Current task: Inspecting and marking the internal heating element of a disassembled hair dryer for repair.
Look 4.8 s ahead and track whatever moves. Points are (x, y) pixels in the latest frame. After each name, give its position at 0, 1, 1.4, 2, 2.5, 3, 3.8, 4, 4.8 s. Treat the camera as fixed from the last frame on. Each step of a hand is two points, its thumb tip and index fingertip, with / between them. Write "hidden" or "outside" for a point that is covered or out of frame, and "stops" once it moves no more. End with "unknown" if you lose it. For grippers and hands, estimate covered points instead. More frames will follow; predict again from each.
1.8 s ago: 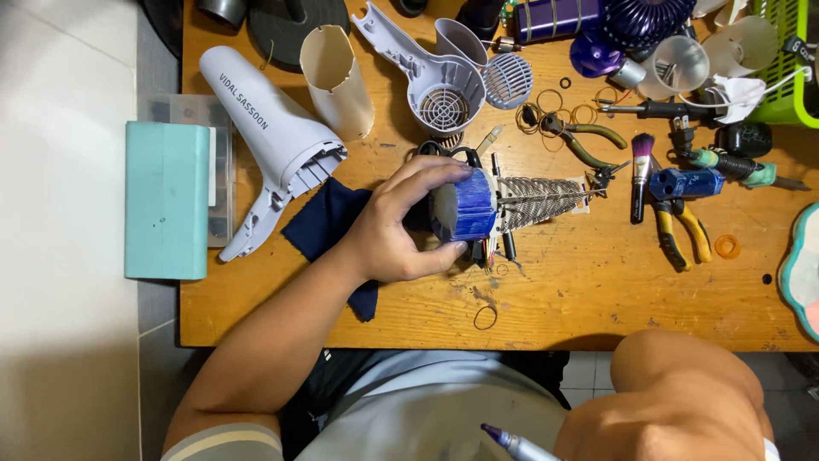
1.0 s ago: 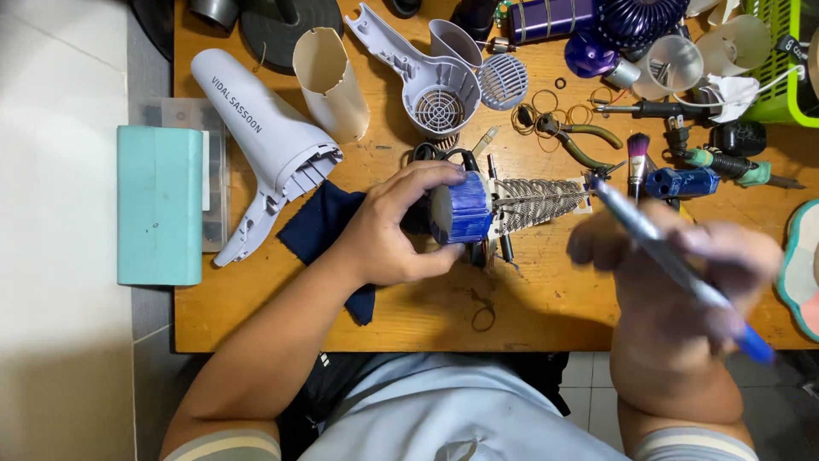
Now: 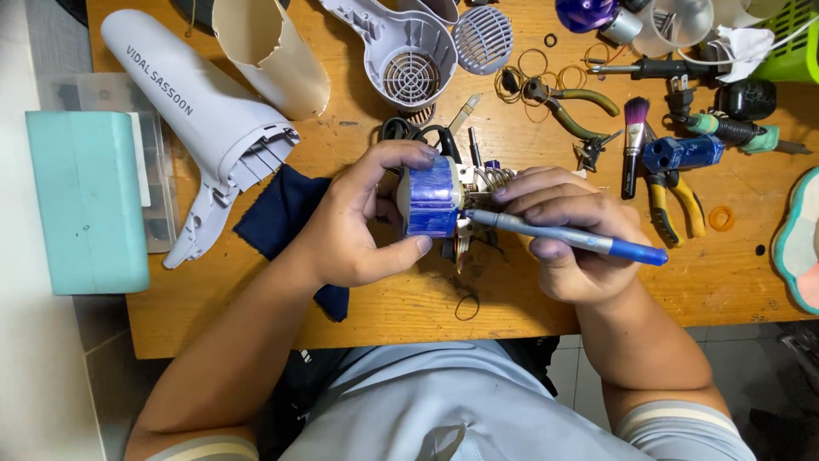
left hand: (424, 240)/(426, 164) (424, 245)/(428, 171) (424, 245)/(428, 168) (430, 243)/(434, 177) (437, 240)/(433, 188) (437, 241)/(437, 191) (436, 241)/(437, 178) (436, 241)/(434, 161) (432, 246)/(437, 195)
right hand: (542, 243)/(533, 221) (539, 249)/(533, 224) (538, 252)/(533, 228) (544, 247)/(539, 224) (541, 250)/(535, 227) (539, 253)/(535, 231) (540, 254)/(533, 234) (544, 251)/(537, 230) (555, 255)/(548, 229)

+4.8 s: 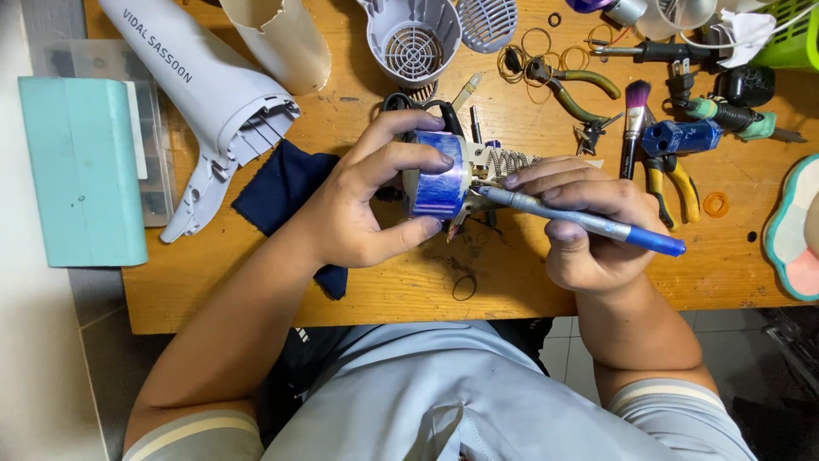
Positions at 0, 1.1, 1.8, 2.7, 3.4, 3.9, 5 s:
blue and silver marker pen: (578, 219) (563, 225) (563, 226) (563, 221) (560, 219) (559, 221) (555, 229)
right hand: (558, 226)/(552, 202) (542, 232)/(532, 210) (538, 235)/(531, 212) (538, 232)/(534, 207) (532, 228)/(528, 206) (532, 229)/(528, 207) (530, 233)/(527, 212)

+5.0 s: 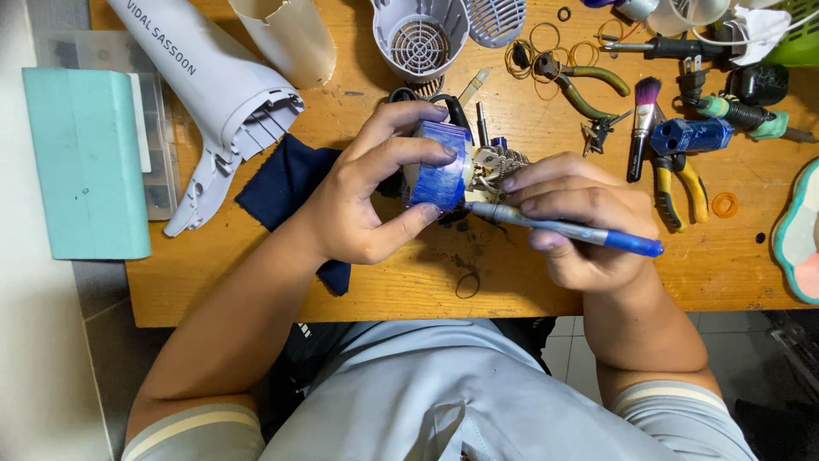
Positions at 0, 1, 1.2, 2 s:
blue and silver marker pen: (563, 227) (574, 213) (570, 217) (577, 210)
left hand: (434, 208)/(444, 157) (444, 205)/(446, 128) stops
right hand: (538, 231)/(534, 209) (550, 222)/(544, 201) (543, 229)/(539, 206) (552, 221)/(543, 200)

